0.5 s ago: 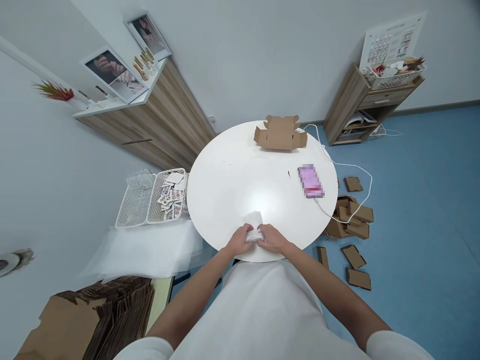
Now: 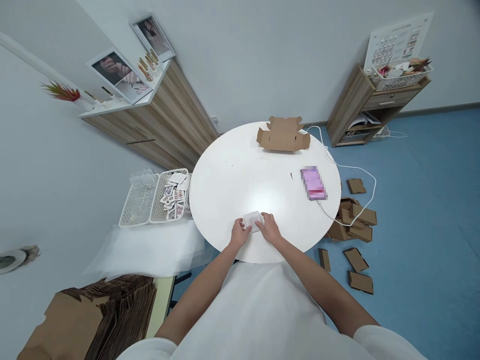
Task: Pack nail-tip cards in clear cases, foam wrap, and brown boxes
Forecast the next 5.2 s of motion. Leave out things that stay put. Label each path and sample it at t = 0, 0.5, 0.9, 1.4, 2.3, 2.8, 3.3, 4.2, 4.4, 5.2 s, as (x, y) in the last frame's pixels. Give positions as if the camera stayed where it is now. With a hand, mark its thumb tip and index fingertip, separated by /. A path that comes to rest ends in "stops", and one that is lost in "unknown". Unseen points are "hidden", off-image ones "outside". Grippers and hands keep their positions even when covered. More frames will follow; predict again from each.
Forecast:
foam-wrapped clear case: (253, 221) (254, 221) (249, 220) (228, 215) (198, 193) stops
brown cardboard mailer box: (64, 328) (64, 328) (64, 328) (64, 328) (64, 328) (64, 328) (64, 328) outside outside outside
left hand: (250, 226)/(242, 220) (250, 232)/(244, 225) (247, 232)/(241, 223) (224, 226)/(220, 218) (199, 207)/(194, 198) (197, 223)/(191, 213) (166, 268)/(159, 262) (86, 343)/(90, 337) (91, 342)/(93, 336) (72, 350)/(85, 344)
right hand: (258, 222)/(261, 214) (264, 227)/(265, 218) (257, 229)/(258, 217) (231, 224)/(235, 213) (198, 203)/(205, 194) unknown

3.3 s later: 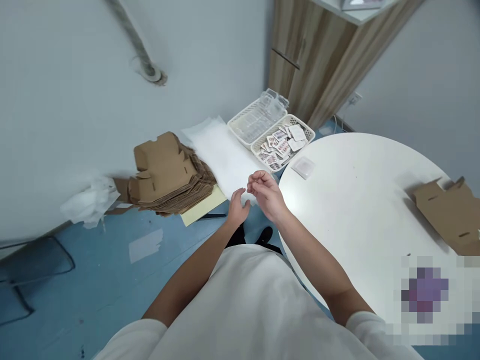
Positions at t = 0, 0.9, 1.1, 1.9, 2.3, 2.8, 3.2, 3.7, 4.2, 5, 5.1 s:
brown cardboard mailer box: (161, 167) (165, 169) (165, 168) (159, 167) (154, 167) (147, 168) (182, 165) (287, 199) (334, 245) (334, 234) (332, 231)
left hand: (244, 201)/(243, 190) (174, 189)/(175, 185) (176, 190)/(176, 186) (167, 184)/(171, 187) (147, 180)/(156, 181) (152, 194)/(162, 192) (174, 192)/(176, 184) (246, 205)/(249, 199) (298, 230)/(303, 226) (301, 239)/(312, 240) (300, 237)/(313, 237)
right hand: (253, 184)/(254, 180) (188, 175)/(192, 165) (193, 171)/(195, 165) (183, 166)/(187, 163) (178, 198)/(184, 193) (171, 171)/(181, 161) (212, 176)/(216, 165) (320, 239)/(326, 226) (359, 286)/(355, 273) (360, 244)/(361, 237) (357, 246)/(357, 237)

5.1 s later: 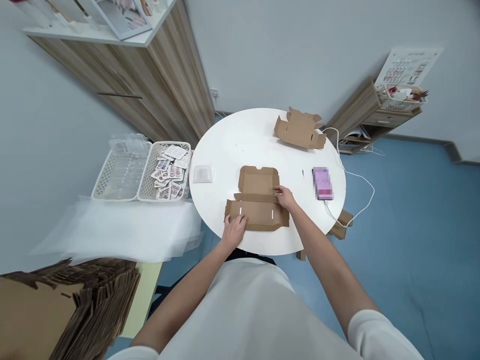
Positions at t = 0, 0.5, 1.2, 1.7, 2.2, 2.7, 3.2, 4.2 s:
brown cardboard mailer box: (258, 201) (256, 207) (250, 204) (249, 206) (246, 211) (247, 210) (252, 210) (260, 208)
left hand: (241, 229)/(249, 219) (244, 231)/(253, 201) (227, 227)/(213, 208) (232, 220)/(229, 210) (225, 218)/(227, 215) (234, 237)/(232, 204) (238, 238)/(237, 205) (245, 228)/(240, 212)
right hand: (277, 196)/(274, 189) (277, 209)/(273, 199) (260, 230)/(262, 204) (253, 232)/(256, 207) (250, 242)/(252, 213) (253, 240)/(254, 211) (275, 228)/(284, 215) (277, 225)/(278, 222)

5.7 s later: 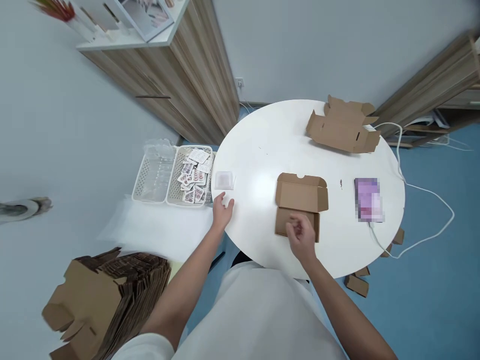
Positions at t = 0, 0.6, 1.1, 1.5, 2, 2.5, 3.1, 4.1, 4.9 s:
foam-wrapped clear case: (223, 180) (226, 178) (233, 189) (271, 208) (299, 222) (300, 225) (299, 215) hidden hidden
brown cardboard mailer box: (300, 208) (300, 208) (300, 208) (300, 208) (300, 208) (300, 208) (300, 200) (297, 221) (295, 218)
left hand: (233, 200)/(225, 191) (224, 187)/(220, 178) (227, 194)/(226, 186) (261, 213)/(260, 204) (287, 227)/(289, 216) (286, 224)/(286, 214) (274, 187)/(283, 190) (282, 221)/(275, 213) (278, 234)/(275, 220)
right hand: (288, 224)/(289, 217) (232, 184)/(237, 179) (239, 195)/(243, 190) (280, 219)/(281, 210) (310, 233)/(306, 222) (315, 231)/(311, 221) (333, 190)/(319, 192) (328, 226)/(320, 220) (318, 240)/(318, 225)

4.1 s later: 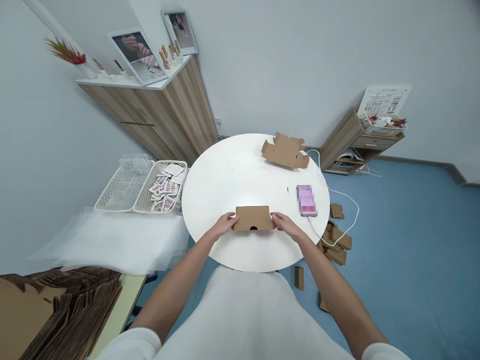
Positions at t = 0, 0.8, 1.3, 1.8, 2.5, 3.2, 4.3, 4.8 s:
brown cardboard mailer box: (253, 218) (253, 218) (253, 216) (253, 211) (255, 211) (254, 212) (251, 239) (252, 245)
left hand: (238, 216)/(236, 214) (238, 232)/(236, 221) (243, 225)/(242, 222) (239, 215)/(240, 206) (239, 209)/(239, 203) (238, 213)/(237, 206) (232, 243)/(232, 231) (235, 245)/(235, 232)
right hand: (273, 217)/(269, 216) (270, 234)/(271, 223) (272, 220)/(269, 221) (269, 205)/(271, 215) (270, 207)/(270, 204) (270, 211)/(270, 206) (261, 252)/(267, 241) (263, 262)/(268, 246)

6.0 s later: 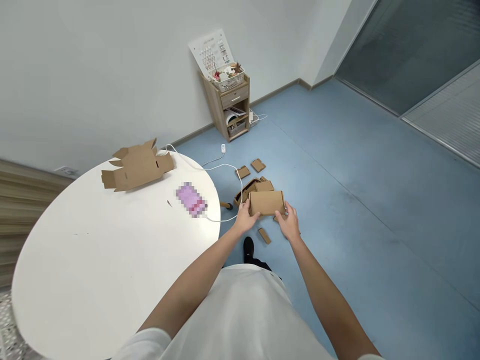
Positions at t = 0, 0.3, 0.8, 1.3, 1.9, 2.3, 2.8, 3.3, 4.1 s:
brown cardboard mailer box: (266, 203) (257, 199) (257, 199) hidden hidden hidden hidden hidden hidden
left hand: (258, 214)/(250, 200) (252, 230)/(249, 219) (197, 272)/(198, 260) outside outside outside outside outside outside
right hand: (277, 213)/(285, 202) (272, 227)/(276, 216) (231, 244)/(232, 234) outside/(109, 355) outside outside outside outside outside

